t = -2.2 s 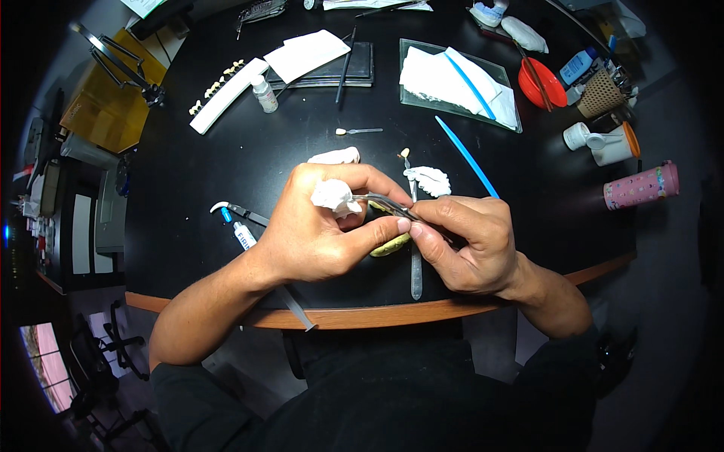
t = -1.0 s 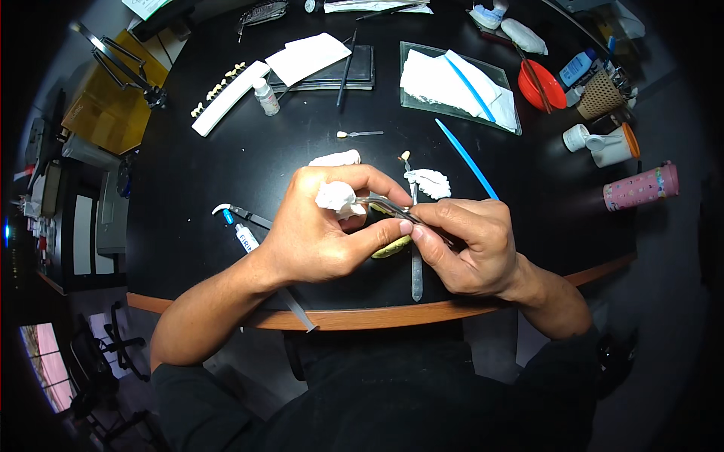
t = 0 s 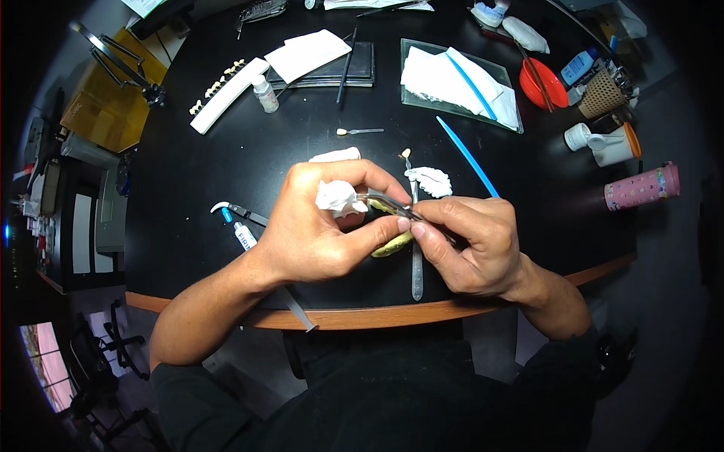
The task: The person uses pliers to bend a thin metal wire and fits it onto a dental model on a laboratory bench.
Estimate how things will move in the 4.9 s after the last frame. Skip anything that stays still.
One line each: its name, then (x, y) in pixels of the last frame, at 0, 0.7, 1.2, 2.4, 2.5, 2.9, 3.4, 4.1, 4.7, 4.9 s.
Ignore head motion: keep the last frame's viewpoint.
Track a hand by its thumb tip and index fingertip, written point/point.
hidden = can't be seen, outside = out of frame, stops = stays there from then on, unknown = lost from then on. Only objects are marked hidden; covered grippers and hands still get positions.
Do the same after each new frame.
curved metal tweezers: (407, 212) (407, 212) (408, 214) (407, 210) (407, 212) (407, 212) (408, 210) (438, 163) (373, 215) (373, 231)
crumpled white tissue: (338, 198) (335, 195) (338, 195) (329, 192) (333, 192) (333, 194) (333, 190) (295, 179) (270, 172) (270, 172)
left hand: (398, 221)/(399, 199) (397, 222)/(394, 200) (397, 223)/(396, 201) (394, 221)/(393, 196) (396, 224)/(395, 199) (396, 225)/(395, 200) (397, 229)/(399, 190) (324, 169)/(307, 141) (389, 200)/(342, 94) (396, 199)/(349, 92)
right hand: (417, 225)/(412, 213) (417, 226)/(408, 213) (416, 226)/(409, 214) (418, 225)/(412, 212) (417, 227)/(411, 214) (418, 227)/(412, 214) (419, 224)/(415, 214) (451, 192)/(440, 180) (436, 230)/(405, 200) (441, 233)/(405, 210)

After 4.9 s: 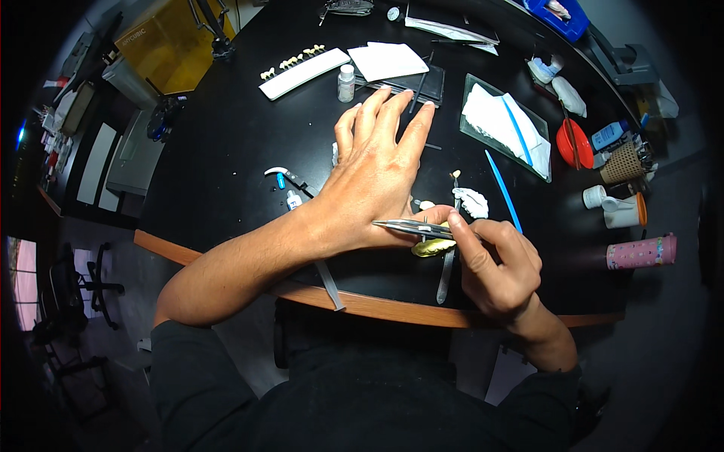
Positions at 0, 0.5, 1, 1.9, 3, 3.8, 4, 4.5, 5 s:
curved metal tweezers: (421, 228) (438, 232) (441, 248) (456, 246) (483, 202) (518, 184) (518, 179) (498, 163) (492, 164)
left hand: (440, 208)/(429, 106) (437, 208)/(432, 107) (446, 222)/(463, 118) (450, 226)/(480, 141) (442, 231)/(477, 135) (451, 246)/(484, 137) (450, 241)/(482, 134) (373, 85)/(466, 131) (375, 89)/(461, 133)
right hand: (474, 245)/(459, 214) (474, 230)/(469, 227) (466, 234)/(467, 237) (485, 235)/(488, 227) (518, 200)/(515, 201) (537, 192)/(529, 191) (532, 193)/(525, 189) (530, 192)/(533, 169) (519, 196)/(525, 172)

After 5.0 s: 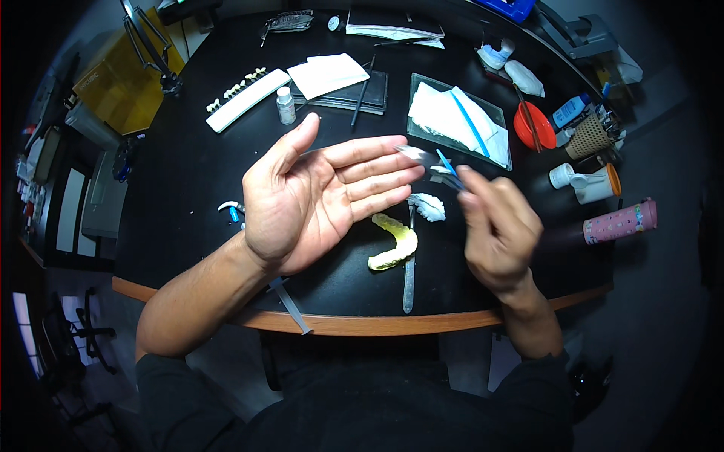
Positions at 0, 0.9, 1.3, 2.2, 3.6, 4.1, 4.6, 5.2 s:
curved metal tweezers: (439, 167) (446, 161) (424, 178) (441, 202) (445, 182) (452, 174) (449, 177) (472, 213)
left hand: (305, 112)/(402, 141) (297, 113)/(372, 133) (301, 110)/(376, 136) (295, 106)/(374, 128) (308, 112)/(390, 138) (310, 113)/(394, 143) (320, 118)/(403, 157) (324, 117)/(413, 161)
right hand: (473, 195)/(475, 170) (467, 192)/(466, 174) (462, 195)/(464, 176) (453, 208)/(457, 191) (467, 192)/(469, 203) (474, 187)/(471, 200) (466, 190)/(470, 203) (489, 208)/(479, 218)

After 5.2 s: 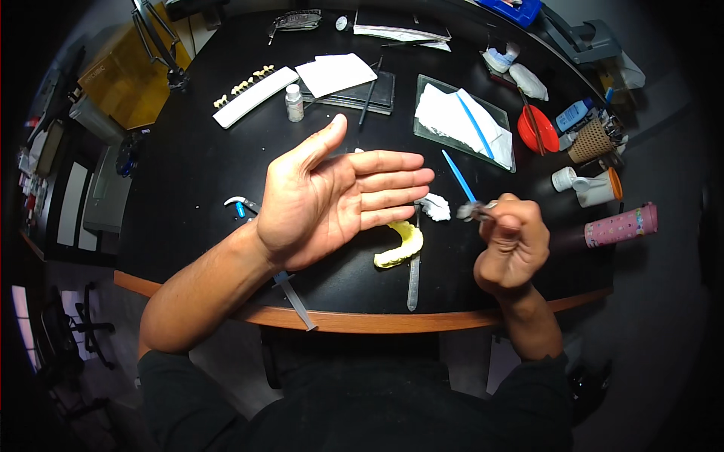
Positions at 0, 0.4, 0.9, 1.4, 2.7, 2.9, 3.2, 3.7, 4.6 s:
curved metal tweezers: (477, 211) (445, 197) (442, 208) (442, 219) (472, 191) (465, 182) (478, 183) (469, 181) (459, 184)
left hand: (333, 113)/(420, 159) (321, 106)/(419, 149) (317, 101)/(419, 139) (308, 99)/(421, 133) (306, 98)/(417, 134) (307, 100)/(417, 135) (313, 103)/(420, 148) (321, 107)/(424, 155) (309, 97)/(416, 137)
right hand: (494, 206)/(484, 217) (461, 200)/(463, 213) (449, 210)/(453, 221) (448, 214)/(453, 224) (477, 189)/(475, 208) (485, 187)/(482, 207) (489, 188)/(482, 201) (491, 186)/(486, 203) (494, 190)/(485, 209)

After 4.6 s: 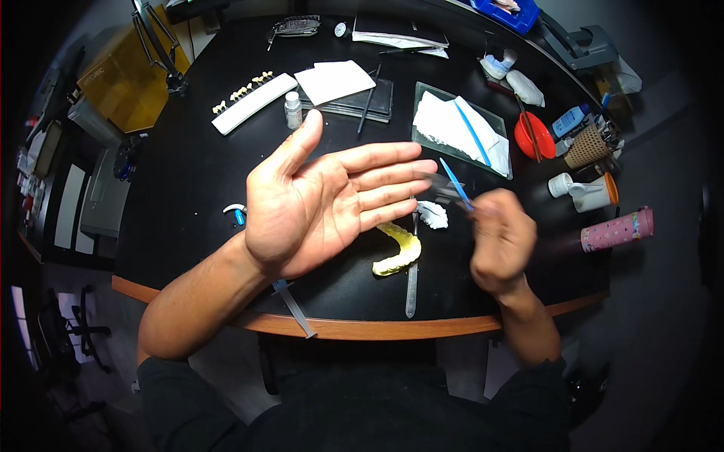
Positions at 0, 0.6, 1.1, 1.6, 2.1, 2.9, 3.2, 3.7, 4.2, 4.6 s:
curved metal tweezers: (455, 193) (442, 195) (446, 191) (444, 189) (440, 188) (459, 182) (502, 199) (480, 186) (477, 182) (460, 178)
left hand: (307, 107)/(412, 148) (285, 104)/(393, 121) (288, 102)/(399, 124) (286, 103)/(396, 121) (284, 104)/(390, 117) (282, 102)/(393, 118) (286, 102)/(395, 119) (292, 106)/(400, 128) (290, 103)/(404, 132) (297, 104)/(408, 136)
right hand: (489, 199)/(480, 217) (473, 204)/(468, 220) (491, 200)/(480, 213) (479, 198)/(475, 207) (484, 201)/(473, 203) (493, 192)/(481, 197) (514, 205)/(498, 205) (505, 197)/(490, 199) (494, 194)/(485, 201) (511, 196)/(496, 196)

